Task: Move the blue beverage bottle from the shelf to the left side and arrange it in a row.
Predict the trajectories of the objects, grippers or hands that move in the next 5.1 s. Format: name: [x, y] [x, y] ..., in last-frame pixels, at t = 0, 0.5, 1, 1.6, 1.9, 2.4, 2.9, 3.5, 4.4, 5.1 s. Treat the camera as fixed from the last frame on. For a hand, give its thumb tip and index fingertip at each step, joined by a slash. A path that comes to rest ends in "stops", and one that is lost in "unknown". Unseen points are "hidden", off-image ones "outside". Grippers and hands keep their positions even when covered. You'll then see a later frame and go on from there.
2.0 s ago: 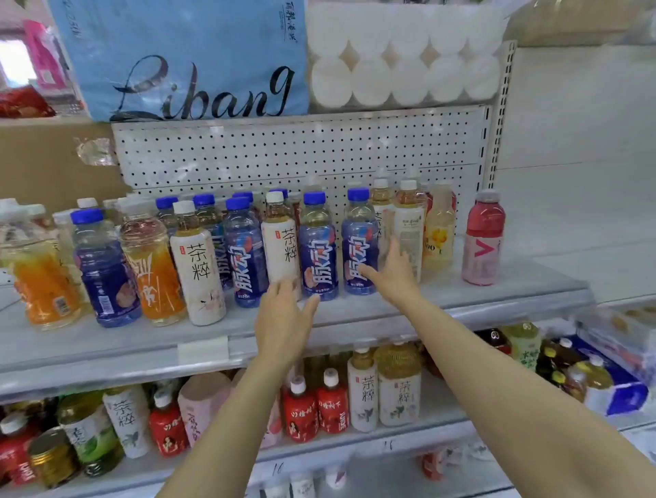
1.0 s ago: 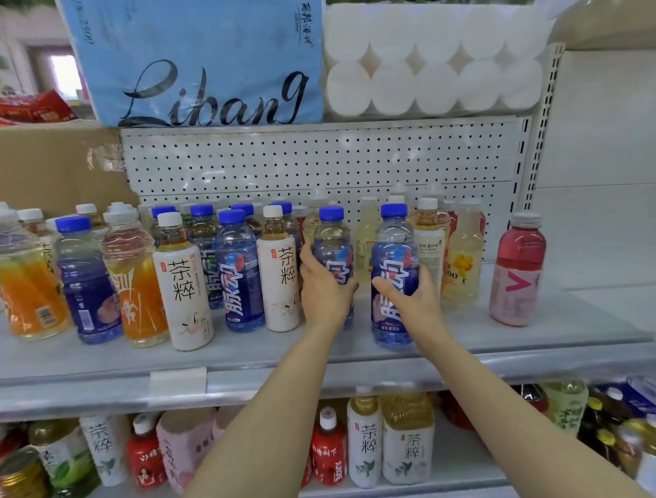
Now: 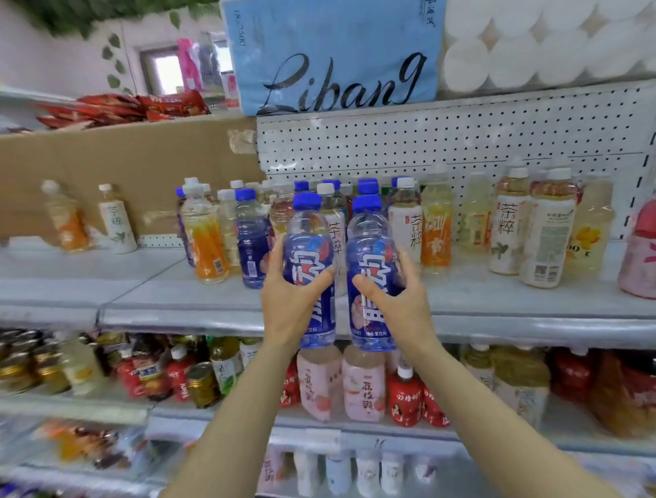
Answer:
blue drink bottle with peach label: [310, 272] [138, 311] [2, 323] outside outside outside outside outside [1, 225] outside
blue drink bottle with peach label: [372, 274] [216, 299] [92, 296] outside outside outside outside outside [8, 223] [3, 224]
left hand: [337, 267]/[289, 233] [167, 302]/[122, 274] [31, 309]/outside outside outside outside outside outside outside/[1, 228] outside
right hand: [355, 278]/[386, 242] [195, 301]/[239, 261] [67, 300]/[113, 261] outside outside outside outside outside [1, 231]/[25, 224] outside/[18, 217]

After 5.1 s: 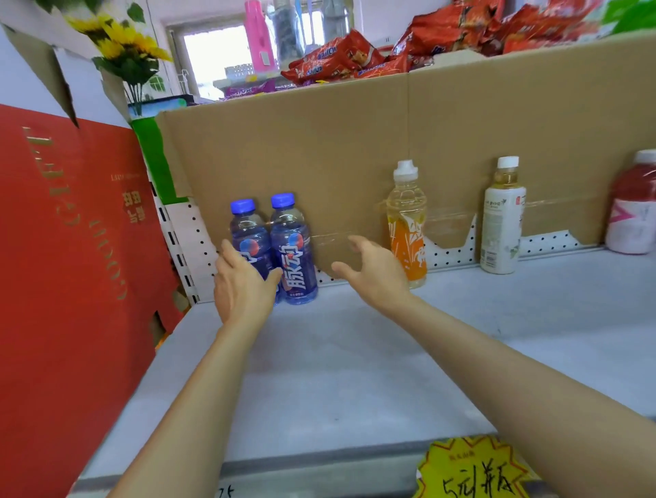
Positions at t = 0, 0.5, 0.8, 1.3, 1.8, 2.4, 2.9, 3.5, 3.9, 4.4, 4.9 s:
left hand: [278, 269]/[226, 243] [471, 315]/[449, 288] outside outside outside outside outside outside outside outside outside
right hand: [333, 260]/[350, 234] [560, 320]/[556, 296] outside outside outside outside outside outside outside outside outside

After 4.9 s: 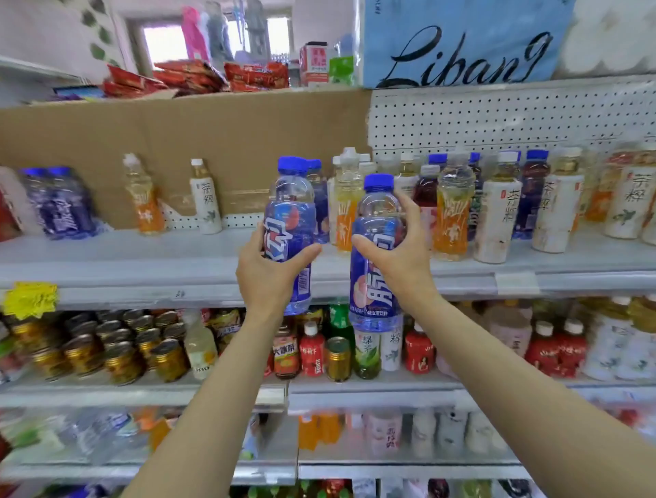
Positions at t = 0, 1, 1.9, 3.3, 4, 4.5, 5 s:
blue drink bottle with peach label: [290, 236] [57, 229] outside [35, 213] [38, 220] [38, 220] hidden
blue drink bottle with peach label: [376, 254] [144, 223] [64, 215] [96, 203] [87, 202] [87, 202] hidden
left hand: [320, 243]/[287, 224] [92, 230]/[58, 214] [21, 225]/outside [50, 235]/[29, 224] [33, 220]/[27, 207] [144, 277]/[145, 263] [241, 283]/[243, 267]
right hand: [357, 240]/[389, 198] [113, 209]/[153, 170] [43, 208]/[76, 173] [82, 209]/[109, 196] [65, 208]/[81, 204] [149, 262]/[168, 259] [276, 298]/[287, 293]

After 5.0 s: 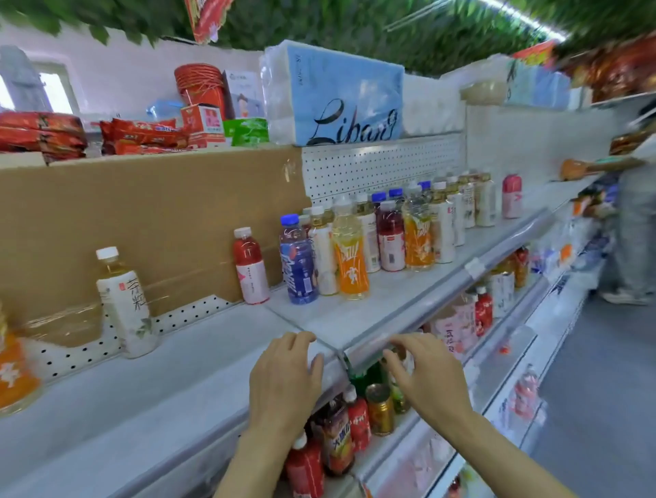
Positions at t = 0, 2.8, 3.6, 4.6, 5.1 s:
blue drink bottle with peach label: [297, 261] [337, 258] [269, 312] outside outside
blue drink bottle with lime label: hidden [487, 134] [393, 251] outside outside
left hand: [322, 367]/[317, 347] [349, 253]/[321, 247] [290, 307]/[258, 302] outside outside
right hand: [387, 355]/[390, 346] [467, 122]/[480, 99] [366, 216]/[369, 195] outside outside

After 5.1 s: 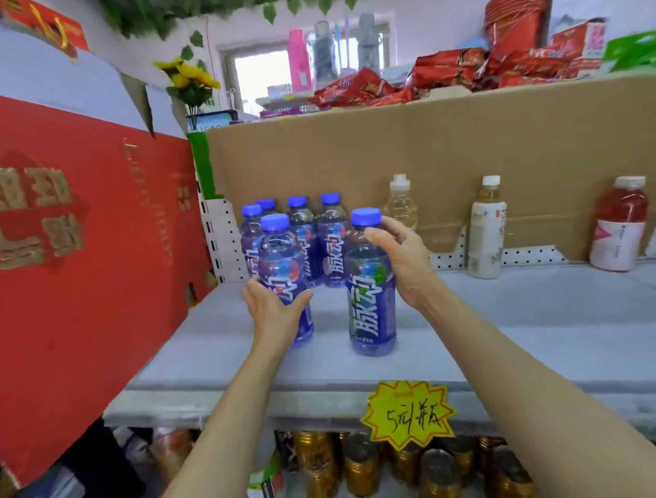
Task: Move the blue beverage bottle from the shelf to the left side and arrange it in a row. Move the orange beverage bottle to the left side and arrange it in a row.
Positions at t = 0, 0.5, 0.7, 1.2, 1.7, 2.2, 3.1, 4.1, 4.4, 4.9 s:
blue drink bottle with peach label: [253, 244] [253, 244] [253, 244] [253, 244] [253, 244] [261, 256] stops
blue drink bottle with peach label: [285, 280] [282, 276] [279, 279] [274, 278] [300, 269] [342, 255] [330, 252] stops
blue drink bottle with lime label: [370, 282] [340, 268] [321, 259] [303, 249] [296, 251] stops
left hand: [308, 294]/[271, 281] [302, 312]/[265, 296] [297, 316]/[262, 297] [293, 314]/[258, 297] [320, 301]/[280, 287] [284, 273]/[235, 252] [341, 280]/[333, 244] outside outside outside
right hand: [365, 232]/[358, 219] [329, 308]/[349, 278] [311, 293]/[327, 269] [297, 283]/[313, 269] [320, 250]/[316, 264] [330, 273]/[348, 255] [397, 273]/[408, 253] outside outside outside

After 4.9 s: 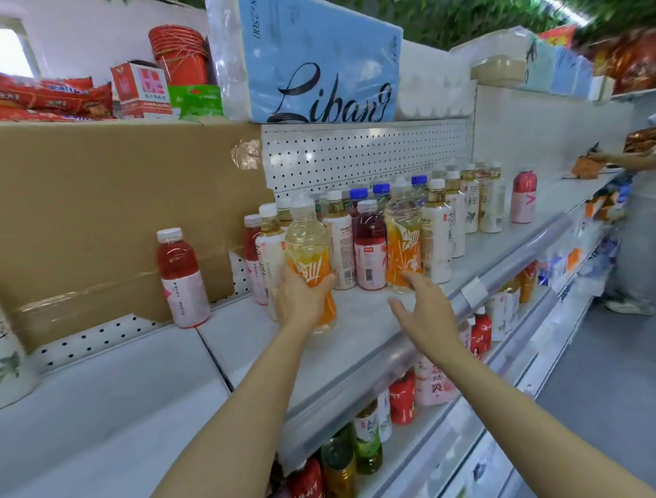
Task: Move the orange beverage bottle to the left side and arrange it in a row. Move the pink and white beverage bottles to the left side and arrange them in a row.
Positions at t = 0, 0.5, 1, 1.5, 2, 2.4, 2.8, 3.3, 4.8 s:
orange drink bottle with white cap: [310, 264] [291, 280] [206, 298] outside outside outside outside outside hidden
orange drink bottle with white cap: [404, 236] [402, 236] [376, 250] [140, 318] outside outside outside outside hidden
left hand: [332, 271]/[295, 262] [306, 272]/[280, 268] [229, 293]/[198, 301] outside outside outside outside outside [299, 276]/[269, 260]
right hand: [389, 295]/[399, 273] [384, 258]/[416, 240] [358, 266]/[383, 250] [105, 358]/[163, 322] outside outside outside outside [389, 303]/[394, 289]

